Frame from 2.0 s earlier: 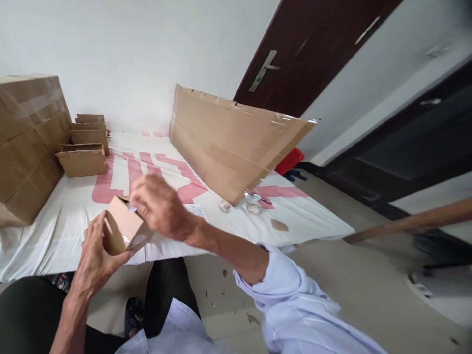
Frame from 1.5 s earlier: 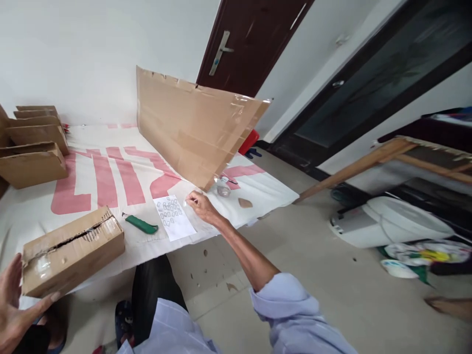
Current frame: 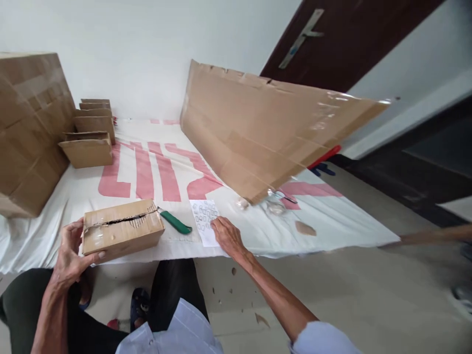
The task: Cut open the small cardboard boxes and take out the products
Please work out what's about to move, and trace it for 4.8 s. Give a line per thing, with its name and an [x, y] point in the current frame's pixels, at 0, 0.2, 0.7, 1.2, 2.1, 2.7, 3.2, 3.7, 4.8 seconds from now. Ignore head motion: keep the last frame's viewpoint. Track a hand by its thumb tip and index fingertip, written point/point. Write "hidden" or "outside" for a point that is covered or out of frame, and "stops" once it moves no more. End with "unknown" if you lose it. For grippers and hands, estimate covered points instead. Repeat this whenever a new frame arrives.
small cardboard box with torn flaps: [122, 229] [122, 234] [124, 241] [121, 248] [122, 241] [124, 237] [121, 242] [122, 244] [130, 249]
green utility knife: [175, 221] [175, 221] [171, 220] [123, 233] [159, 229] [174, 228] hidden hidden hidden
left hand: [104, 250]/[83, 229] [101, 258]/[84, 232] [102, 264]/[93, 239] [104, 268]/[97, 235] [101, 263]/[94, 231] [102, 265]/[91, 223] [103, 265]/[91, 225] [105, 267]/[90, 227] [106, 275]/[94, 230]
right hand: [214, 224]/[212, 229] [211, 222]/[205, 223] [175, 224]/[172, 222] [124, 234]/[121, 236] unknown

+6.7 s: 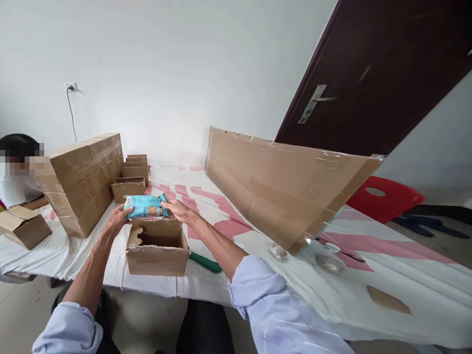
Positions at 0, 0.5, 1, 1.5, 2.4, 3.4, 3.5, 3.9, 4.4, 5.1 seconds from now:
small cardboard box with torn flaps: [157, 249] [157, 249] [157, 249] [161, 243] [147, 224] hidden hidden hidden [132, 191] [128, 199]
green utility knife: [205, 263] [205, 263] [205, 263] [205, 263] [205, 263] [199, 254] [199, 254] [200, 254] [199, 254] [199, 258]
blue snack packet: [146, 206] [144, 185] [130, 192] [131, 203] [130, 201] hidden hidden hidden hidden hidden
left hand: [137, 206]/[134, 211] [131, 187]/[128, 187] [123, 201]/[118, 195] [127, 206]/[122, 204] [120, 220]/[118, 218] unknown
right hand: [156, 203]/[162, 207] [156, 182]/[159, 184] [173, 214]/[171, 202] [177, 231]/[177, 228] [165, 213]/[169, 218] [205, 268]/[201, 257] stops

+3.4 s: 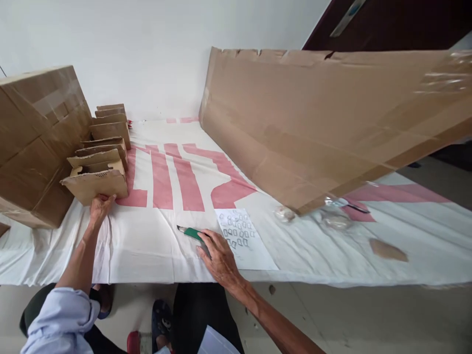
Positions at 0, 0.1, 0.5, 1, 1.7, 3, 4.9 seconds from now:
small cardboard box with torn flaps: hidden hidden hidden [99, 166] [94, 180] stops
green utility knife: [193, 234] [193, 234] [193, 233] [193, 233] [193, 237] [183, 240] [183, 241]
right hand: [200, 245]/[194, 234] [200, 245]/[194, 233] [201, 244]/[194, 232] [200, 243]/[194, 232] [201, 244]/[195, 234] [187, 245]/[184, 235] [187, 248]/[185, 238]

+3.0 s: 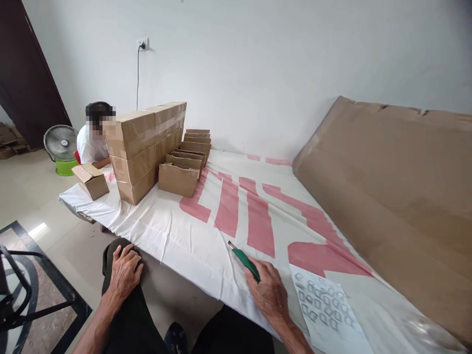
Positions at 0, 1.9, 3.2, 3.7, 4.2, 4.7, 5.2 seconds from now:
small taped cardboard box: [91, 181] [94, 182] hidden [139, 215] [192, 234] [194, 236] [202, 235]
left hand: [139, 262]/[143, 264] [105, 173]/[89, 168] unknown

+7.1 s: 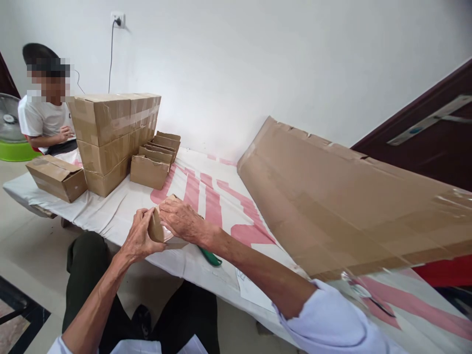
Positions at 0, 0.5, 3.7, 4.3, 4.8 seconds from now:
green utility knife: [211, 257] [211, 257] [211, 257] [209, 237] [216, 218]
small taped cardboard box: [164, 227] [164, 227] [150, 216] [157, 221] [158, 223]
small white sticker: [159, 209] [158, 208] [289, 276] hidden hidden
left hand: [164, 246]/[159, 208] [163, 245]/[159, 207] [134, 230]/[127, 197] [137, 231]/[129, 209] [137, 221]/[134, 213]
right hand: [159, 221]/[160, 221] [160, 218]/[161, 223] [291, 274]/[283, 272] [203, 242]/[201, 238] [211, 222]/[206, 225]

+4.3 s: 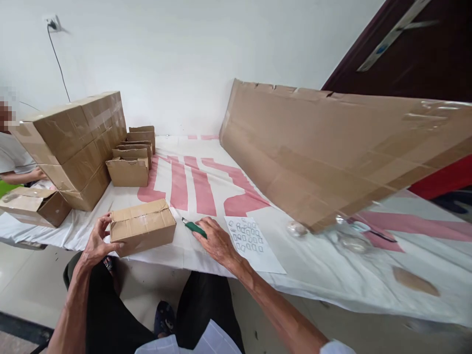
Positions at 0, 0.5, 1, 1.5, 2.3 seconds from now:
green utility knife: [195, 228] [195, 208] [155, 207] [145, 210] [195, 231]
left hand: [123, 244]/[111, 224] [120, 234]/[117, 226] [120, 234]/[119, 220] stops
right hand: [195, 232]/[193, 229] [195, 211]/[193, 214] [155, 210]/[153, 212] [143, 212]/[150, 211] [189, 216]/[186, 212]

